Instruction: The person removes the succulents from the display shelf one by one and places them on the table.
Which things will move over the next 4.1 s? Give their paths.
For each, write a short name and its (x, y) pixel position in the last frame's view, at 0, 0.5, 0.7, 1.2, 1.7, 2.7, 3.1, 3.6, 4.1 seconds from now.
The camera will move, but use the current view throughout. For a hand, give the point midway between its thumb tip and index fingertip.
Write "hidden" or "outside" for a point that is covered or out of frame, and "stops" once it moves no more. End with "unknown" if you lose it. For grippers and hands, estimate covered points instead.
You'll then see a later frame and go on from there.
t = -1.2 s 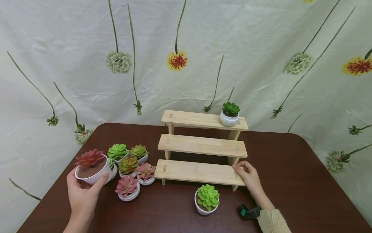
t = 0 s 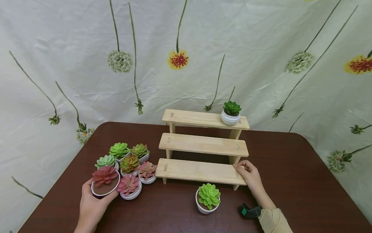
left hand: (105, 181) (100, 183) (99, 182) (101, 177) (117, 159) (160, 137) (171, 134) (180, 122) (188, 119)

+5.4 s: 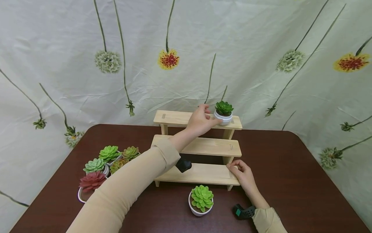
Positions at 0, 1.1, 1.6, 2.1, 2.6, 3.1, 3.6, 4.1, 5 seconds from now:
dark green succulent in white pot: (224, 113) (221, 113) (215, 121) (217, 140) (210, 162) (206, 180) (200, 187) (189, 195) (177, 209)
left hand: (208, 112) (217, 113) (211, 123) (214, 140) (207, 162) (203, 181) (198, 188) (187, 194) (174, 208)

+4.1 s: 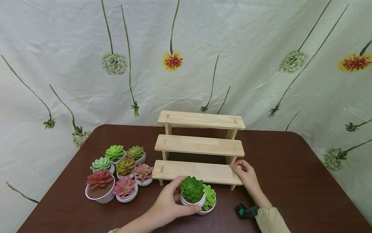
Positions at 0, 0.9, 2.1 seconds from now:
dark green succulent in white pot: (192, 193) (181, 207) (181, 202)
left hand: (190, 192) (178, 206) (177, 200)

